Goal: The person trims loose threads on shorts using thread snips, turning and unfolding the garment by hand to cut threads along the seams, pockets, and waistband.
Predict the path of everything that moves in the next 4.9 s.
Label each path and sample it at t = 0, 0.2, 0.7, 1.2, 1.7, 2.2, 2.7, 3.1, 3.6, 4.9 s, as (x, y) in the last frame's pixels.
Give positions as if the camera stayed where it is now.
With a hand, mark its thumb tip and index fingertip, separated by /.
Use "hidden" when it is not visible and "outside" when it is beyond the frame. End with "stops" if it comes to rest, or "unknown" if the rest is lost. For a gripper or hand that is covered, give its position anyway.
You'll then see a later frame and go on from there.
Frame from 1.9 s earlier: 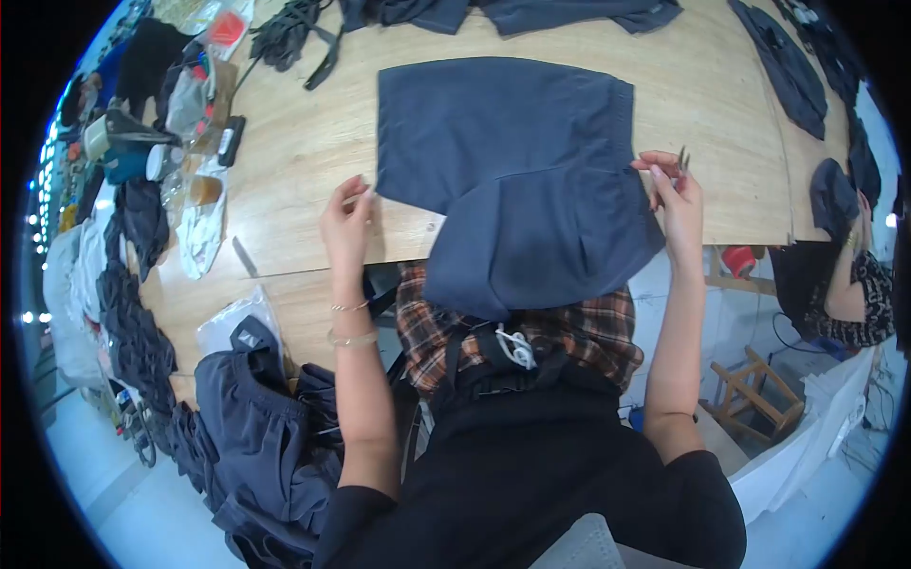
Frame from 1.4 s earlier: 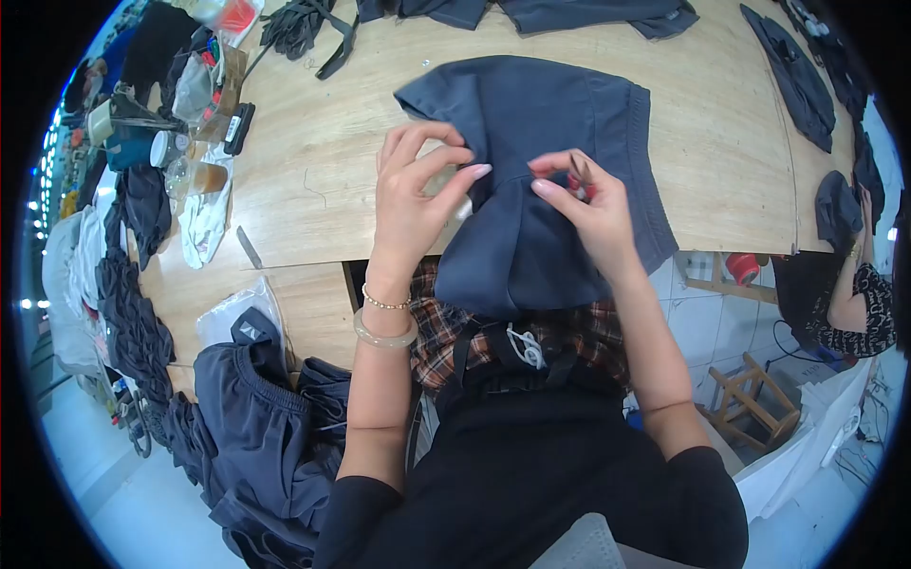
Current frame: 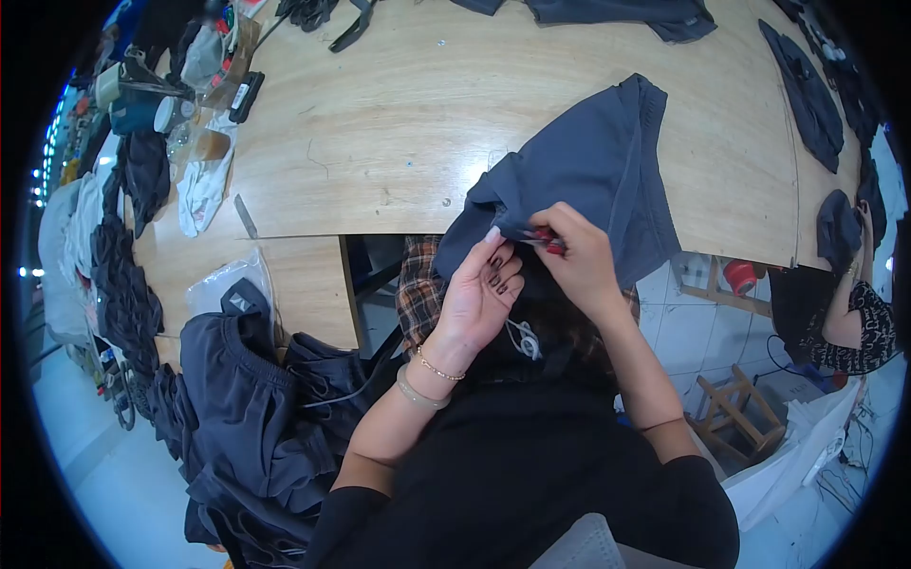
red-handled thread snips: (542, 239) (584, 248) (588, 208) (575, 194) (578, 194) (574, 196) (577, 215) (583, 176) (596, 171) (604, 170)
left hand: (489, 229)/(498, 245) (490, 206)/(502, 195) (478, 200)/(486, 184) (501, 200)/(509, 191) (504, 202)/(509, 196) (506, 202)/(511, 196) (529, 211)/(520, 183) (520, 198)/(510, 177) (523, 201)/(512, 180) (512, 213)/(505, 187)
right hand: (533, 244)/(535, 218) (555, 244)/(565, 231) (563, 231)/(584, 205) (565, 213)/(583, 183) (573, 210)/(587, 180) (570, 212)/(586, 180) (537, 197)/(539, 180) (571, 185)/(593, 164) (561, 205)/(578, 166) (574, 194)/(596, 168)

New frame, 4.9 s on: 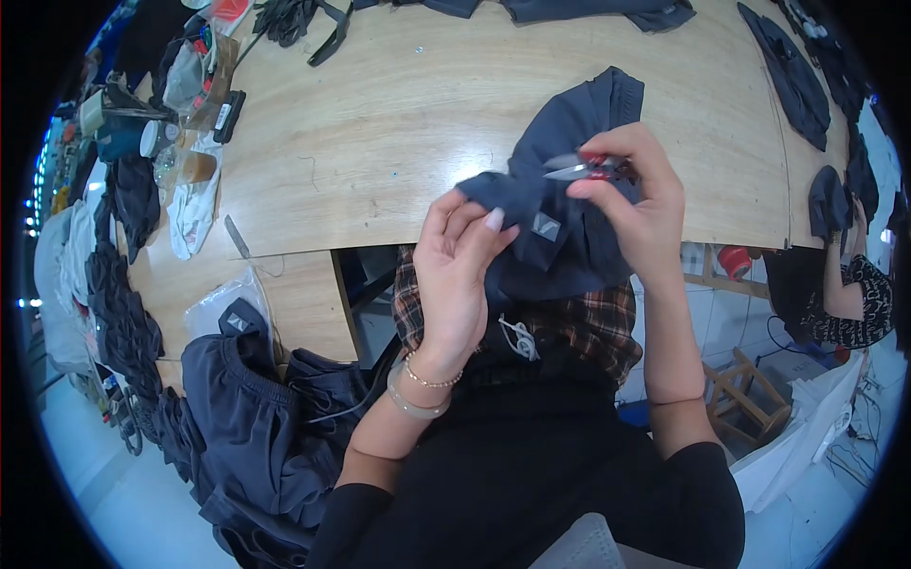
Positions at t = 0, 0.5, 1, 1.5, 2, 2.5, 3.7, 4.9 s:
dark blue-grey shorts: (561, 188) (543, 197) (549, 191) (558, 191) (562, 190) (578, 185) (576, 182) (578, 177)
red-handled thread snips: (588, 169) (614, 233) (595, 216) (651, 158) (652, 152) (603, 200) (588, 189) (603, 192)
left hand: (499, 219)/(491, 193) (431, 247)/(434, 226) (436, 194)/(438, 162) (463, 182)/(489, 183) (478, 174)/(513, 186) (517, 180)/(533, 178) (517, 175)/(554, 174) (570, 212)/(548, 169)
right hand: (560, 196)/(580, 168) (575, 233)/(604, 229) (582, 209)/(594, 201) (632, 155)/(623, 150) (628, 146)/(617, 155) (549, 198)/(556, 163) (573, 201)/(602, 185) (554, 182)/(560, 186)

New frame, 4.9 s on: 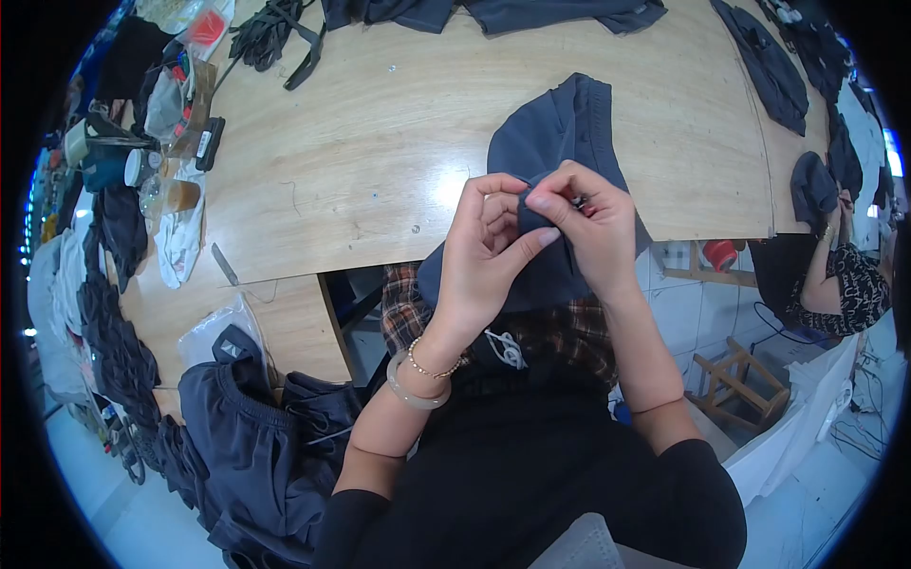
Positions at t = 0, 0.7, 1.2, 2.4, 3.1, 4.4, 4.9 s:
dark blue-grey shorts: (552, 191) (552, 190) (552, 196) (551, 191) (519, 203) (496, 157) (495, 152)
red-handled thread snips: (578, 203) (551, 202) (556, 186) (563, 209) (608, 192) (619, 135) (641, 146)
left hand: (545, 226)/(521, 185) (522, 224)/(518, 198) (498, 206)/(499, 208) (506, 216)/(501, 210) (361, 203)/(371, 194) (489, 152)/(487, 135) (528, 141)/(518, 139)
right hand: (528, 197)/(535, 200) (523, 212)/(518, 191) (538, 209)/(556, 187) (542, 228)/(565, 206) (584, 190)/(590, 192) (611, 113)/(589, 108) (635, 123)/(611, 119)

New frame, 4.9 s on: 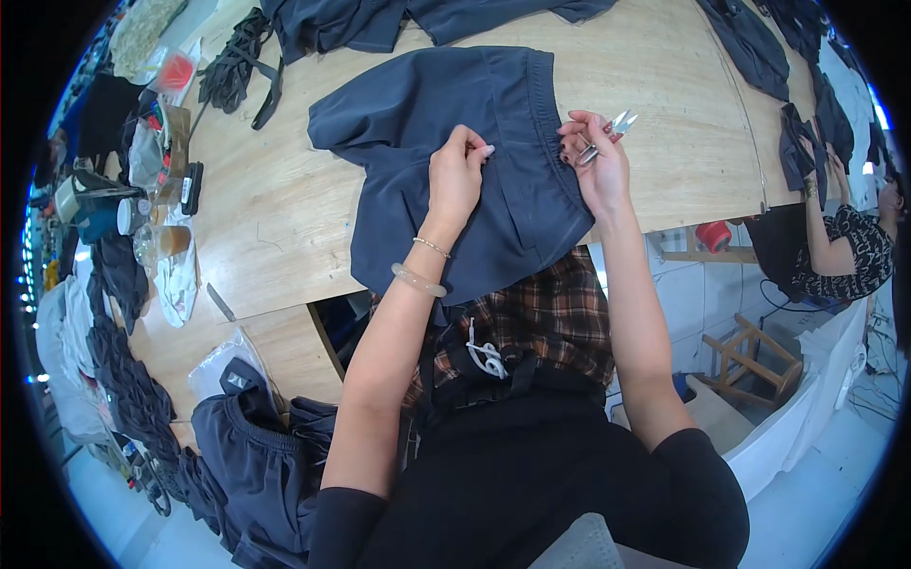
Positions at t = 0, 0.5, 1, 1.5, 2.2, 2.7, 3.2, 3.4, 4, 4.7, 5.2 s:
red-handled thread snips: (606, 138) (579, 145) (526, 151) (535, 136) (530, 159) (529, 160) (530, 157) (529, 158) (524, 152) (551, 153) (554, 157)
left hand: (489, 150)/(478, 150) (497, 157)/(493, 147) (486, 148)/(484, 148) (494, 154)/(485, 147) (505, 189)/(493, 155) (505, 189)/(494, 155) (504, 182)/(486, 152) (511, 182)/(489, 167) (516, 184)/(498, 176) (508, 165)/(499, 159) (507, 162)/(499, 160)
right hand: (597, 114)/(571, 114) (560, 130)/(563, 142) (521, 160)/(536, 147) (526, 148)/(541, 138) (524, 169)/(538, 153) (524, 169)/(539, 154) (522, 166)/(537, 153) (520, 165)/(536, 153) (520, 161)/(531, 148) (538, 161)/(550, 148) (541, 167)/(557, 151)

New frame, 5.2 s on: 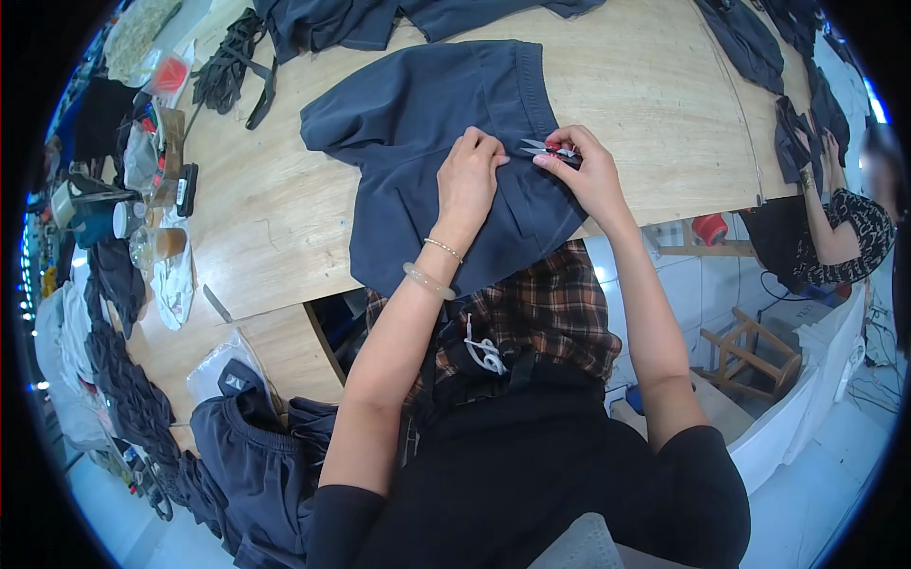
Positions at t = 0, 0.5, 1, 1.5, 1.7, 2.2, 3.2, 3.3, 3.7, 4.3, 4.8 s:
red-handled thread snips: (549, 151) (543, 155) (536, 156) (539, 157) (539, 157) (527, 156) (575, 62) (558, 89) (645, 251) (621, 222) (595, 205)
left hand: (502, 157)/(494, 155) (499, 161)/(499, 156) (490, 155)/(488, 155) (497, 162)/(493, 152) (499, 156)/(493, 151) (499, 153)/(492, 152) (451, 189)/(431, 151) (448, 181)/(428, 145) (502, 203)/(500, 190) (531, 213)/(525, 207) (519, 201)/(517, 193)
right hand: (536, 161)/(552, 145) (534, 166)/(554, 152) (530, 166)/(549, 153) (533, 166)/(553, 153) (531, 167)/(551, 154) (520, 166)/(537, 153) (586, 44)/(558, 55) (566, 71)/(538, 97) (644, 233)/(637, 259) (622, 203)/(606, 225) (586, 216)/(598, 206)

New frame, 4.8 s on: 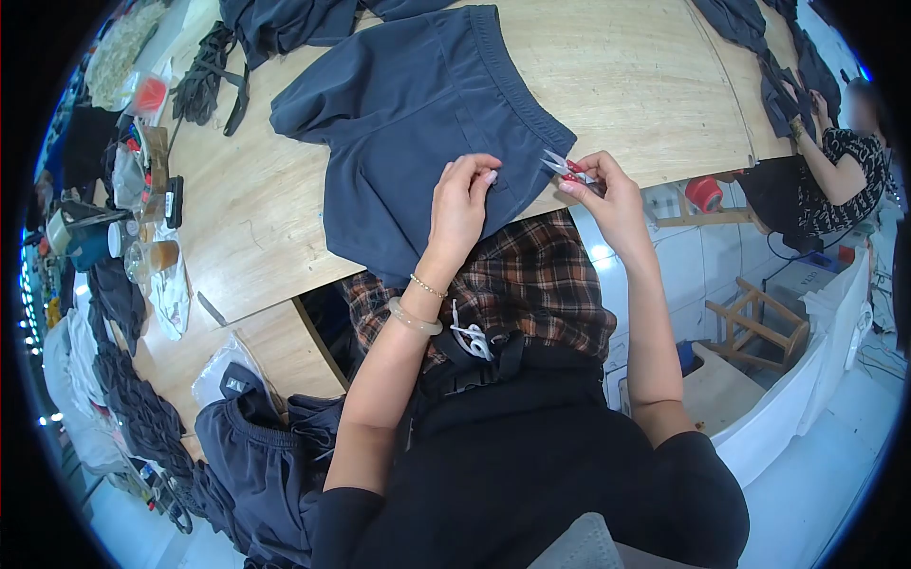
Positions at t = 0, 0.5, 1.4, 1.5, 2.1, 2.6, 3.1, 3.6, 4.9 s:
red-handled thread snips: (572, 172) (562, 185) (538, 194) (535, 194) (586, 161) (577, 157) (594, 147) (591, 159) (556, 110)
left hand: (493, 175)/(490, 167) (495, 180)/(490, 178) (496, 177)/(491, 177) (497, 177)/(491, 176) (520, 168)/(514, 162) (544, 164)/(533, 150) (550, 151)/(542, 140) (505, 112)/(506, 116) (352, 231)/(334, 238)
right hand: (564, 184)/(576, 173) (555, 191)/(569, 187) (531, 205)/(550, 200) (528, 205)/(548, 201) (572, 173)/(593, 169) (565, 167)/(583, 164) (582, 151)/(595, 153) (582, 163)/(597, 164) (526, 112)/(539, 118)

